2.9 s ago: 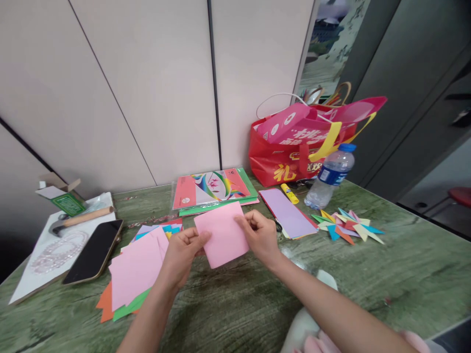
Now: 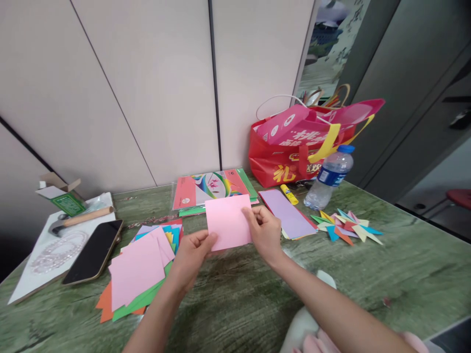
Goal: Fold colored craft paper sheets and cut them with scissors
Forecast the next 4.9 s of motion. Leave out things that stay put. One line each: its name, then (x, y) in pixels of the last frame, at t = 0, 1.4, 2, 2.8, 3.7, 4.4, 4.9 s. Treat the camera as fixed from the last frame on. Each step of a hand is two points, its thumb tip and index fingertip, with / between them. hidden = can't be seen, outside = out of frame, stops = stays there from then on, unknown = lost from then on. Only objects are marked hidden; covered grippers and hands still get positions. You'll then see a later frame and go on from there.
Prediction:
folded pink paper sheet: (230, 222) (211, 228) (217, 228) (224, 222) (207, 256) (215, 251) (215, 251)
stack of colored paper squares: (140, 269) (140, 269) (140, 269) (150, 263) (203, 262) (211, 255) (210, 255)
left hand: (221, 234)/(223, 243) (200, 230)/(193, 249) (212, 238)/(210, 249) (164, 267)/(154, 237) (195, 268)/(188, 236) (125, 226)/(106, 226) (120, 229)/(94, 234)
right hand: (245, 210)/(247, 218) (243, 213)/(242, 207) (225, 231)/(224, 227) (231, 225)/(231, 221) (216, 249)/(215, 234) (218, 248)/(219, 243) (218, 249)/(219, 242)

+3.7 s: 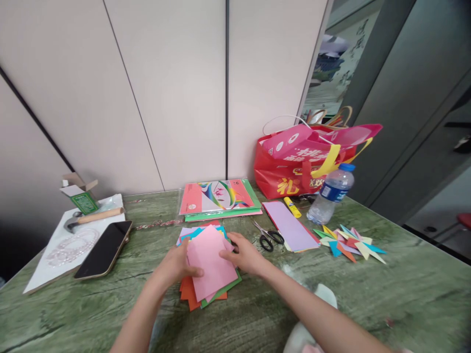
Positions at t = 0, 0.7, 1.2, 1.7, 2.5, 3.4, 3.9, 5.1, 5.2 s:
folded pink paper sheet: (211, 261) (219, 257) (219, 256) (219, 253) (221, 236) (221, 237) (219, 243) (220, 251) (221, 246)
stack of colored paper squares: (208, 266) (215, 259) (215, 259) (215, 255) (220, 225) (220, 232) (219, 235) stops
left hand: (199, 272)/(194, 240) (137, 226)/(120, 224) (132, 228)/(107, 231) unknown
right hand: (221, 254)/(220, 240) (222, 253)/(224, 249) (222, 254)/(223, 248) (223, 248)/(224, 243) (227, 241)/(227, 225) (231, 243)/(234, 220) (227, 245)/(241, 212) (223, 242)/(237, 217) (222, 243)/(238, 218)

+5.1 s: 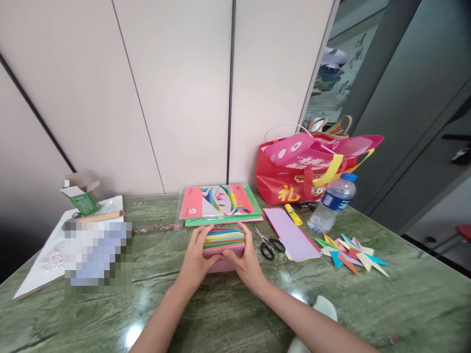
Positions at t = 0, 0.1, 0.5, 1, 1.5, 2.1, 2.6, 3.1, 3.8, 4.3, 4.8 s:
folded pink paper sheet: (223, 259) (224, 254) (222, 255) (215, 246) (219, 253) (219, 253) (218, 250) (215, 243) (215, 263) (239, 261) (265, 265)
stack of colored paper squares: (223, 248) (223, 245) (222, 248) (215, 250) (220, 259) stops
black-handled scissors: (269, 245) (269, 245) (269, 245) (269, 245) (269, 245) (261, 237) (258, 225) (257, 234) (259, 240) (263, 237) (251, 244)
left hand: (221, 252)/(216, 228) (220, 249)/(214, 227) (216, 252)/(212, 225) (203, 244)/(199, 227) (202, 251)/(195, 231) (217, 282)/(216, 232) (212, 261)/(213, 229) (202, 241)/(210, 238) (206, 241)/(199, 249) (239, 280)/(250, 260) (250, 284)/(248, 234)
right hand: (225, 249)/(239, 224) (224, 251)/(241, 225) (226, 256)/(231, 236) (228, 255)/(226, 240) (240, 248)/(237, 244) (269, 243)/(261, 239) (258, 224)/(256, 215) (249, 229)/(251, 227) (245, 228)/(243, 234) (255, 228)/(261, 228) (257, 233)/(255, 234)

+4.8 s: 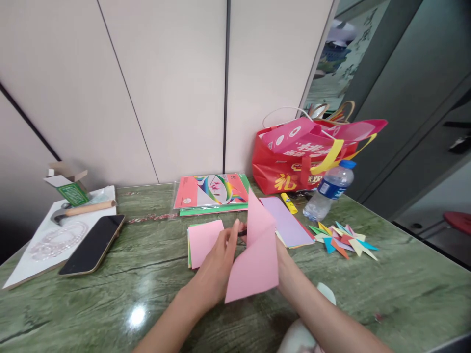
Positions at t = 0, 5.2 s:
folded pink paper sheet: (256, 253) (195, 223)
black-handled scissors: (242, 232) (219, 263)
left hand: (241, 271)/(239, 223) (201, 231)/(198, 230)
right hand: (249, 221)/(247, 223) (204, 277)/(209, 271)

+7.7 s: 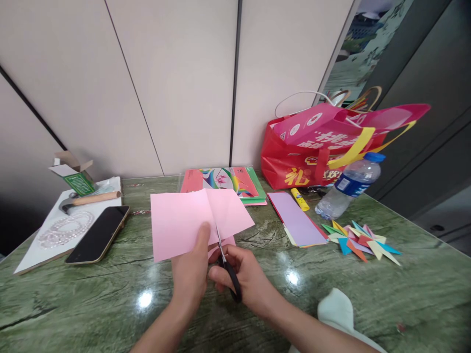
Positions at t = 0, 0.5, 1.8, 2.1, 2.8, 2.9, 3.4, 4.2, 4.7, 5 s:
left hand: (205, 225)/(200, 223) (206, 225)/(199, 223) (208, 224)/(201, 222) (210, 226)/(202, 223) (209, 225)/(203, 222) (209, 225)/(203, 222) (211, 225)/(202, 222) (212, 227)/(209, 226) (212, 227)/(210, 228) (210, 224)/(204, 226)
right hand: (206, 275)/(210, 266) (207, 272)/(212, 269) (207, 270)/(213, 255) (208, 271)/(215, 254) (208, 267)/(216, 257) (208, 267)/(216, 257) (207, 267)/(216, 258) (209, 265)/(217, 254) (209, 263)/(219, 256) (210, 266)/(214, 257)

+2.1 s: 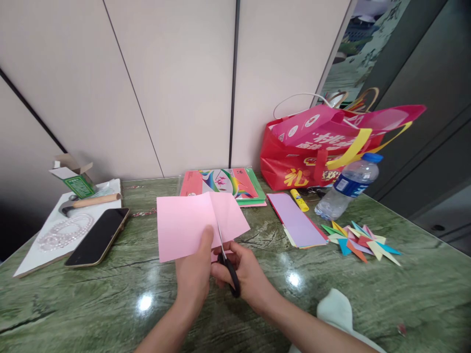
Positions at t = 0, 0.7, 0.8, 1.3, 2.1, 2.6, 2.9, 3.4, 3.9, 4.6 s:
folded pink paper sheet: (201, 224) (201, 224) (201, 223) (200, 224) (204, 224) (204, 224) (200, 224) (197, 228) (217, 257) (222, 217)
black-handled scissors: (225, 259) (226, 259) (226, 259) (226, 259) (228, 257) (228, 257) (226, 259) (262, 225) (257, 231) (253, 236)
left hand: (209, 228)/(201, 225) (209, 226)/(203, 224) (209, 226)/(202, 224) (210, 226)/(202, 224) (212, 228)/(209, 227) (212, 228)/(210, 229) (210, 226)/(204, 227) (194, 221)/(194, 206) (199, 220)/(212, 229) (225, 230)/(216, 218)
right hand: (208, 272)/(215, 255) (208, 268)/(215, 258) (208, 269)/(215, 258) (207, 269)/(216, 260) (209, 267)/(217, 255) (209, 265)/(218, 257) (209, 268)/(213, 259) (244, 225)/(247, 217) (239, 227)/(236, 226) (243, 225)/(247, 218)

